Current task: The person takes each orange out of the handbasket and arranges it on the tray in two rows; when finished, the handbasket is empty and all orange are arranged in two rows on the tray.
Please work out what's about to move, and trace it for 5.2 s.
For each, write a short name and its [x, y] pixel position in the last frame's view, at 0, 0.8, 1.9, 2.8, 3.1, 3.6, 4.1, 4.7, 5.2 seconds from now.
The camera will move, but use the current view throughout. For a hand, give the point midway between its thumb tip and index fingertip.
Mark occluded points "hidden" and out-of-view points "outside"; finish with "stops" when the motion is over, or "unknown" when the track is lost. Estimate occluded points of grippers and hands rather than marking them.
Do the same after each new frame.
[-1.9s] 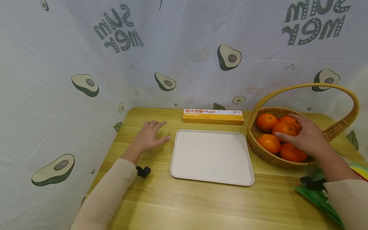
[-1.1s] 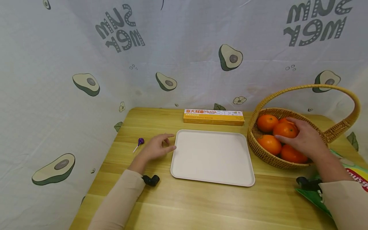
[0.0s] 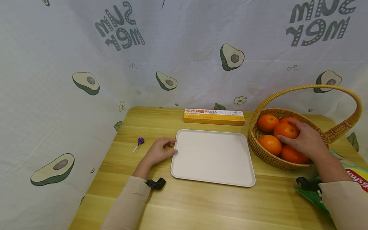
orange: [286, 132] [287, 131] [263, 129] [221, 132] [211, 133] [201, 135] [191, 134] [186, 134] [185, 134]
right hand: [292, 128] [293, 127] [268, 129] [225, 133] [214, 133] [204, 135] [196, 133] [189, 132] [189, 131]

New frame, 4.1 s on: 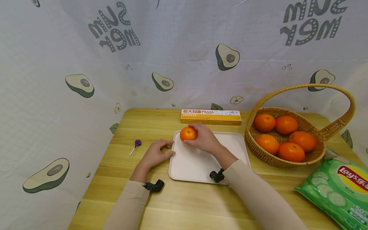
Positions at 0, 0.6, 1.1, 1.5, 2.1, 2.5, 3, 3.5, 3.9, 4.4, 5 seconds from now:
right hand: [193, 134] [187, 133] [186, 132] [188, 131] [203, 128] [223, 127] [251, 128] [270, 128] [272, 133] [271, 137] [270, 138]

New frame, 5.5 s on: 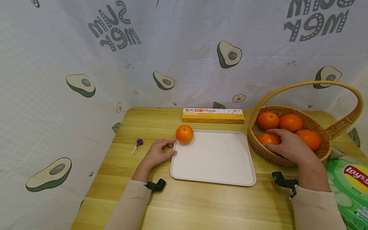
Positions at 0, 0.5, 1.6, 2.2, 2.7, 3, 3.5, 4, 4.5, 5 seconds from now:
orange: [269, 142] [269, 141] [260, 124] [231, 128] [220, 129] [215, 131] [211, 133] stops
right hand: [273, 139] [273, 138] [271, 124] [241, 127] [229, 127] [224, 129] [220, 131] [218, 131] [219, 131] [221, 130]

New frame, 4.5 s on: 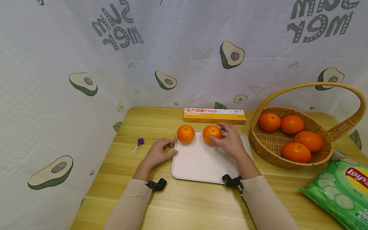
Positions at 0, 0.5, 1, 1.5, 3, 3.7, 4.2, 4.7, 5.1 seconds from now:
orange: [296, 153] [296, 153] [296, 153] [296, 153] [296, 153] [295, 151] [294, 151] [293, 149] [292, 142]
right hand: [221, 131] [223, 130] [239, 129] [271, 127] [299, 145] [300, 146] [300, 146] [299, 145] [299, 138]

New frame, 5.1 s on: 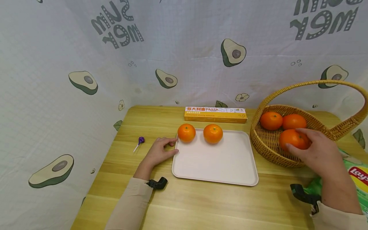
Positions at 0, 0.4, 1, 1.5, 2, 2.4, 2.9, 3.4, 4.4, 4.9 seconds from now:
orange: [294, 141] [285, 135] [260, 130] [244, 131] [237, 131] [236, 132] [235, 133] [236, 134] stops
right hand: [301, 138] [291, 133] [267, 131] [250, 130] [243, 131] [242, 131] [240, 132] [241, 133] [244, 130] [249, 128]

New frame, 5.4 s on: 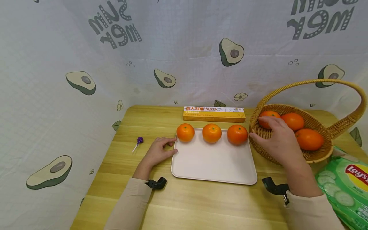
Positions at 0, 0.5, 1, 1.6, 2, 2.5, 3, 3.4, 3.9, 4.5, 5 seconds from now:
orange: [309, 139] [309, 139] [309, 139] [309, 139] [305, 139] [305, 139] [305, 139] [304, 139] [298, 135] [289, 133] [271, 136]
right hand: [263, 127] [284, 130] [302, 136] [310, 140] [310, 141] [309, 141] [310, 142] [312, 141] [307, 137] [295, 136] [279, 140]

